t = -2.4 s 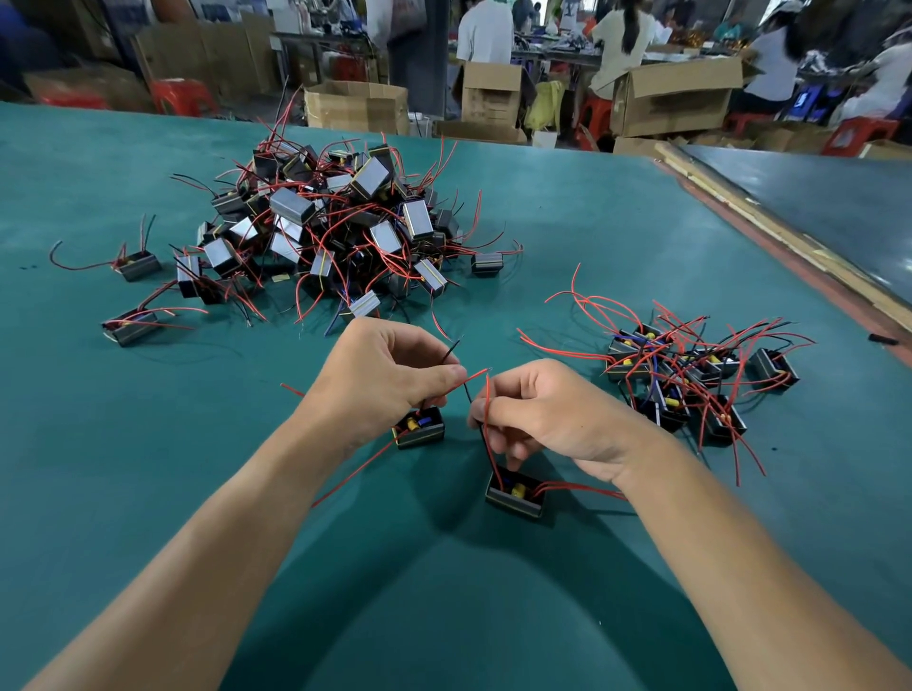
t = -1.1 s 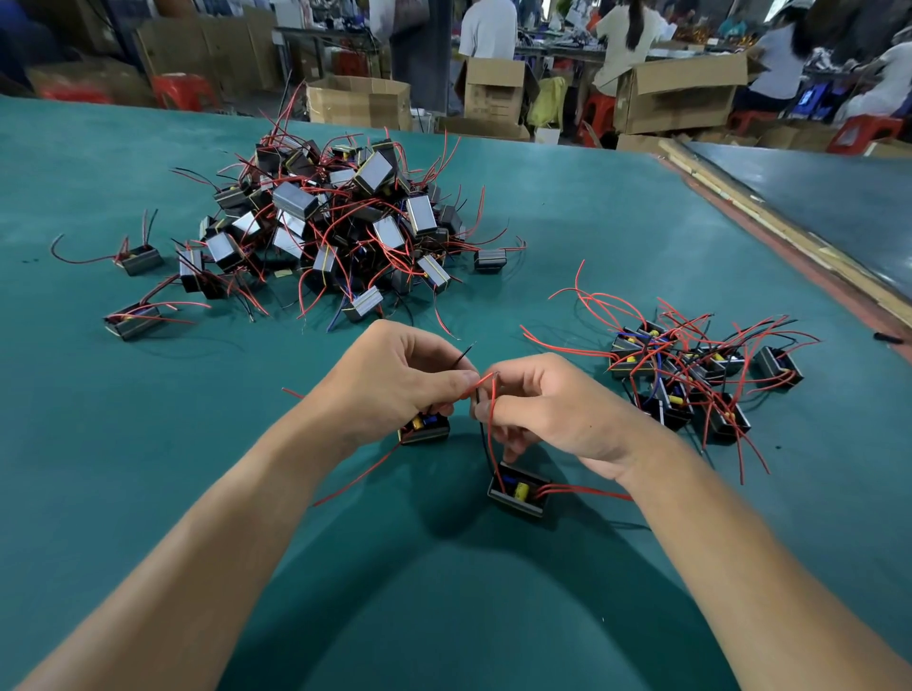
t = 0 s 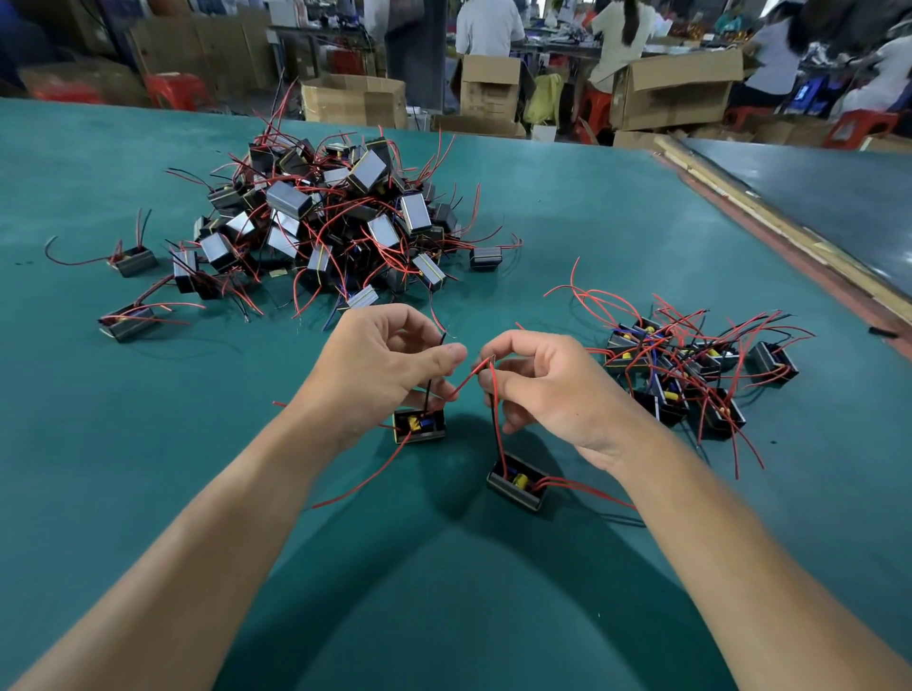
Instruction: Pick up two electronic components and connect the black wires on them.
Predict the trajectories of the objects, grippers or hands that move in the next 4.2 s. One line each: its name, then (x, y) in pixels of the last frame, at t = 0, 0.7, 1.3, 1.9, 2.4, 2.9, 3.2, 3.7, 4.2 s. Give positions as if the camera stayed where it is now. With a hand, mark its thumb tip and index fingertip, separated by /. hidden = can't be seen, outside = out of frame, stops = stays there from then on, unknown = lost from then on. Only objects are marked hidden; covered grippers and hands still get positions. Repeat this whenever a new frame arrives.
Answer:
left hand: (462, 351)/(439, 352) (464, 361)/(459, 358) (473, 371)/(459, 374) (477, 380)/(463, 387) (474, 388)/(466, 390) (472, 389)/(462, 395) (472, 391)/(464, 399) (476, 396)/(469, 403) (469, 387)/(462, 392)
right hand: (473, 375)/(472, 378) (471, 367)/(472, 364) (485, 350)/(484, 355) (480, 365)/(483, 377) (482, 367)/(489, 375) (492, 366)/(506, 373) (484, 375)/(487, 381) (493, 374)/(500, 388) (481, 383)/(483, 378)

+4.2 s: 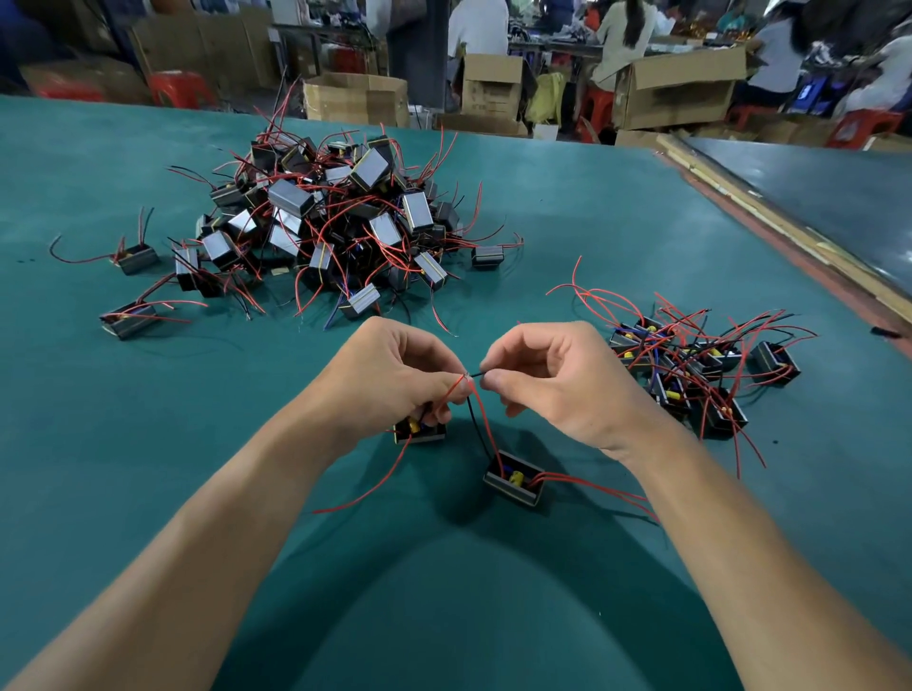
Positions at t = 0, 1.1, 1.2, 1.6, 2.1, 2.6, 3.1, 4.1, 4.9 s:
black electronic module with red and black wires: (514, 479) (510, 474) (509, 474) (495, 470) stops
left hand: (471, 386)/(463, 392) (467, 367)/(459, 363) (464, 365)/(457, 354) (463, 354)/(466, 355) (469, 363)/(475, 368) (474, 368)/(479, 376) (471, 369)/(484, 377) (475, 370)/(489, 382) (477, 376)/(486, 387)
right hand: (483, 382)/(484, 378) (459, 396)/(465, 410) (463, 394)/(470, 413) (462, 390)/(468, 403) (463, 384)/(475, 409) (492, 355)/(492, 358) (487, 355)/(485, 345) (487, 346)/(482, 353) (486, 363)/(491, 378)

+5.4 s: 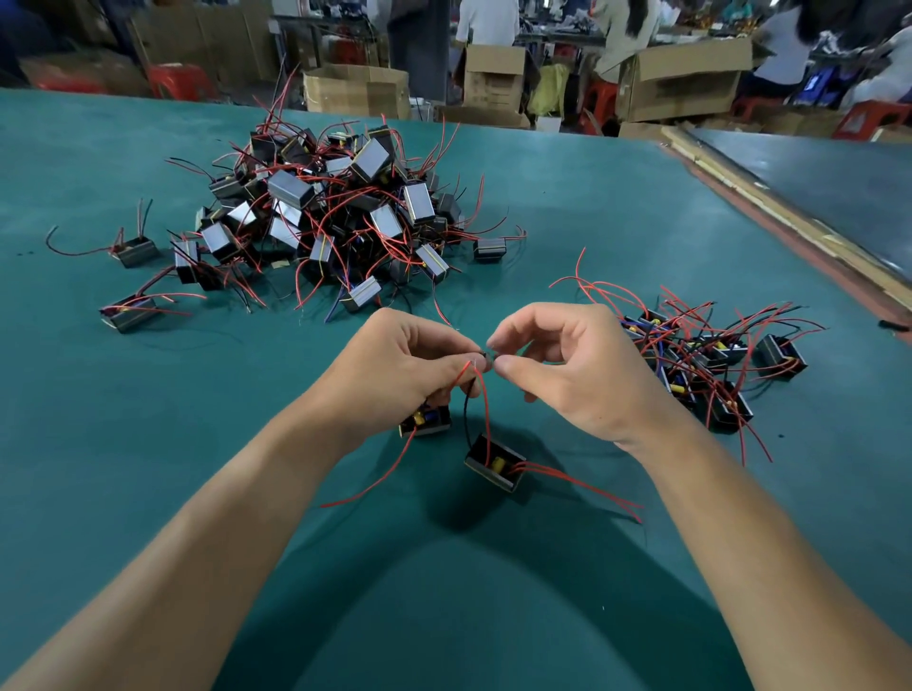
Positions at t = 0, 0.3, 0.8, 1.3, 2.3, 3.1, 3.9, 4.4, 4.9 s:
black electronic module with red and black wires: (425, 420) (425, 422) (425, 422) (435, 424) (428, 422) (450, 424) (435, 428) (531, 363) hidden
black electronic module with red and black wires: (496, 463) (469, 473) (466, 473) (462, 473) (462, 472) (465, 472) (476, 426) hidden hidden
left hand: (476, 365)/(488, 378) (475, 369)/(487, 383) (472, 370)/(483, 391) (484, 376)/(490, 394) (475, 370)/(481, 390) (482, 368)/(483, 382) (447, 311)/(449, 323) (423, 304)/(424, 313) (396, 335)/(360, 287)
right hand: (492, 364)/(490, 357) (488, 364)/(483, 356) (483, 371)/(482, 359) (485, 374)/(495, 381) (488, 369)/(492, 385) (488, 368)/(497, 380) (427, 447)/(437, 404) (519, 369)/(523, 354) (465, 373)/(466, 310)

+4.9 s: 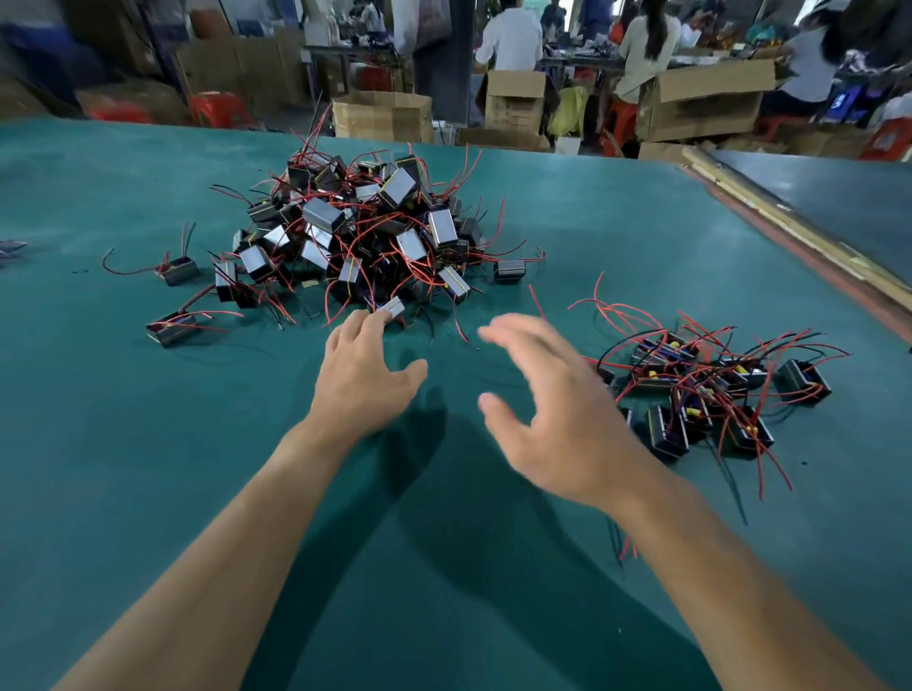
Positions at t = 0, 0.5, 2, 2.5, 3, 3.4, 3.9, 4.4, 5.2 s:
black electronic module with red, black and blue wires: (390, 309) (390, 309) (461, 384) (489, 439) (510, 440) (520, 430) (528, 406) (542, 413) (513, 423)
black electronic module with red and black wires: (453, 282) (453, 282) (453, 282) (453, 282) (469, 297) (436, 316) (448, 388) (446, 430) (446, 425)
left hand: (420, 354)/(386, 308) (408, 345)/(362, 298) (466, 394)/(478, 354) (476, 362)/(481, 339) (450, 341)/(438, 355) (406, 333)/(412, 311) (438, 337)/(439, 351) (457, 381)/(467, 365) (453, 377)/(468, 356)
right hand: (486, 394)/(488, 332) (526, 383)/(547, 344) (519, 387)/(520, 368) (504, 386)/(515, 408) (554, 355)/(553, 331) (481, 437)/(483, 418) (493, 412)/(492, 387) (530, 404)/(560, 408) (497, 476)/(480, 457)

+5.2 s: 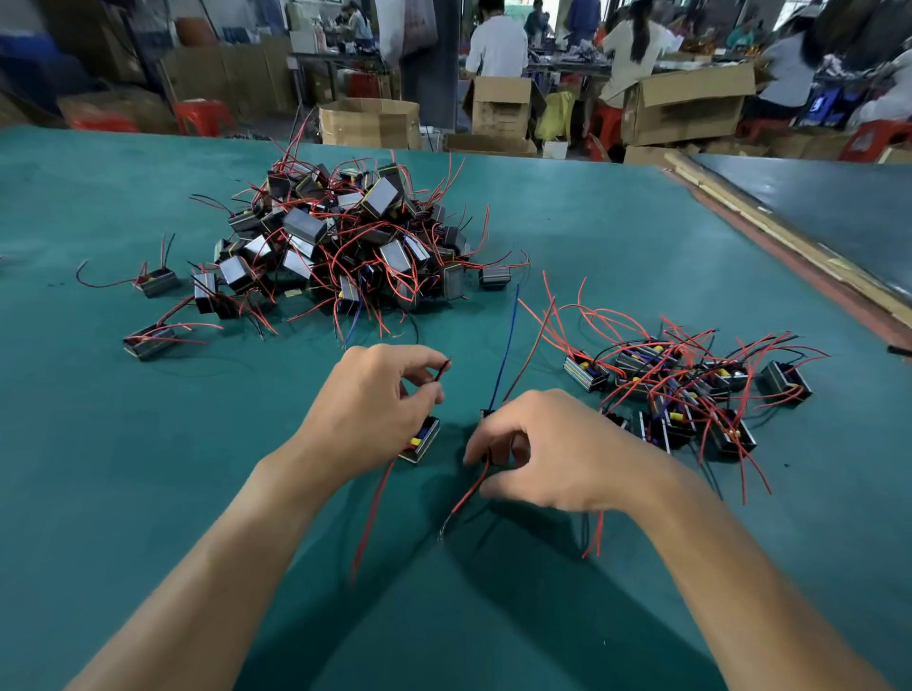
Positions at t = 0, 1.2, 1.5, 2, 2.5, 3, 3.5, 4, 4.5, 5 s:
black electronic module with red, black and blue wires: (494, 432) (508, 453) (509, 447) (518, 413) (502, 419) hidden hidden hidden hidden (509, 449)
black electronic module with red and black wires: (418, 439) (406, 467) (404, 466) (399, 461) (400, 463) (412, 461) (411, 462) (418, 466) stops
left hand: (434, 386)/(449, 364) (428, 392)/(435, 385) (460, 398)/(452, 406) (436, 386)/(437, 398) (451, 395)/(461, 396) (459, 394)/(464, 394) (455, 391)/(460, 396) (458, 391)/(465, 400) (465, 425)/(464, 436) (469, 425)/(466, 437)
right hand: (479, 486)/(462, 467) (474, 408)/(467, 412) (490, 380)/(473, 379) (538, 347)/(531, 350) (489, 375)/(473, 384) (458, 398)/(468, 416) (466, 412)/(475, 403) (474, 399)/(457, 384) (471, 410)/(443, 398) (475, 413)/(483, 430)

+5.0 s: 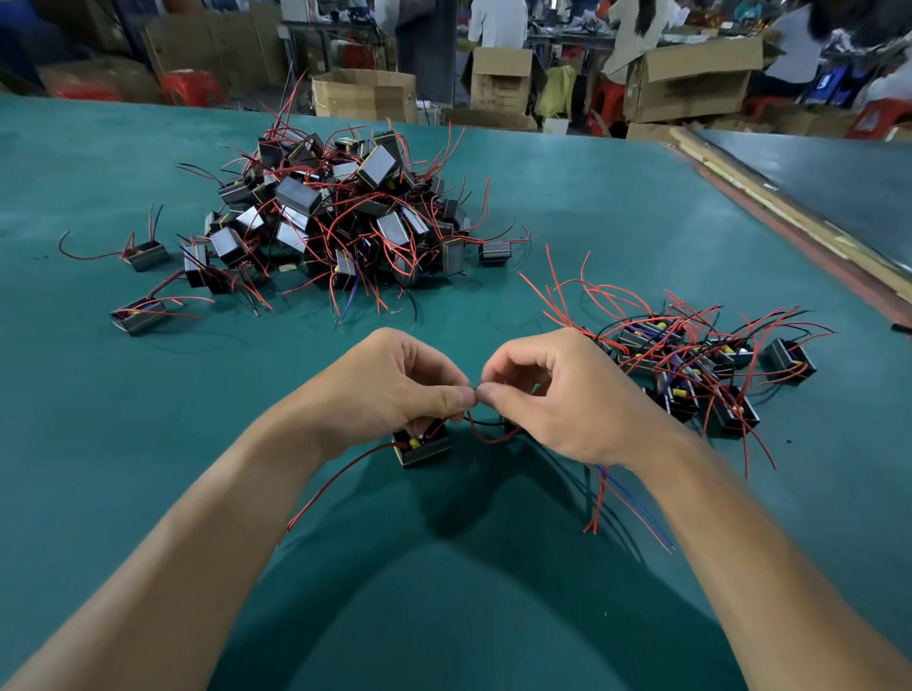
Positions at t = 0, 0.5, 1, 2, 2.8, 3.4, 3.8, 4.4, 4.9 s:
left hand: (471, 400)/(468, 412) (481, 393)/(479, 394) (474, 377)/(468, 396) (466, 379)/(469, 397) (482, 399)/(485, 409) (471, 384)/(473, 402) (476, 388)/(479, 400) (470, 383)/(475, 397) (475, 395)/(475, 411)
right hand: (477, 388)/(485, 405) (490, 371)/(495, 395) (484, 371)/(486, 378) (487, 373)/(499, 392) (476, 372)/(499, 402) (476, 383)/(469, 379) (490, 378)/(491, 399) (482, 385)/(474, 378) (480, 396)/(465, 382)

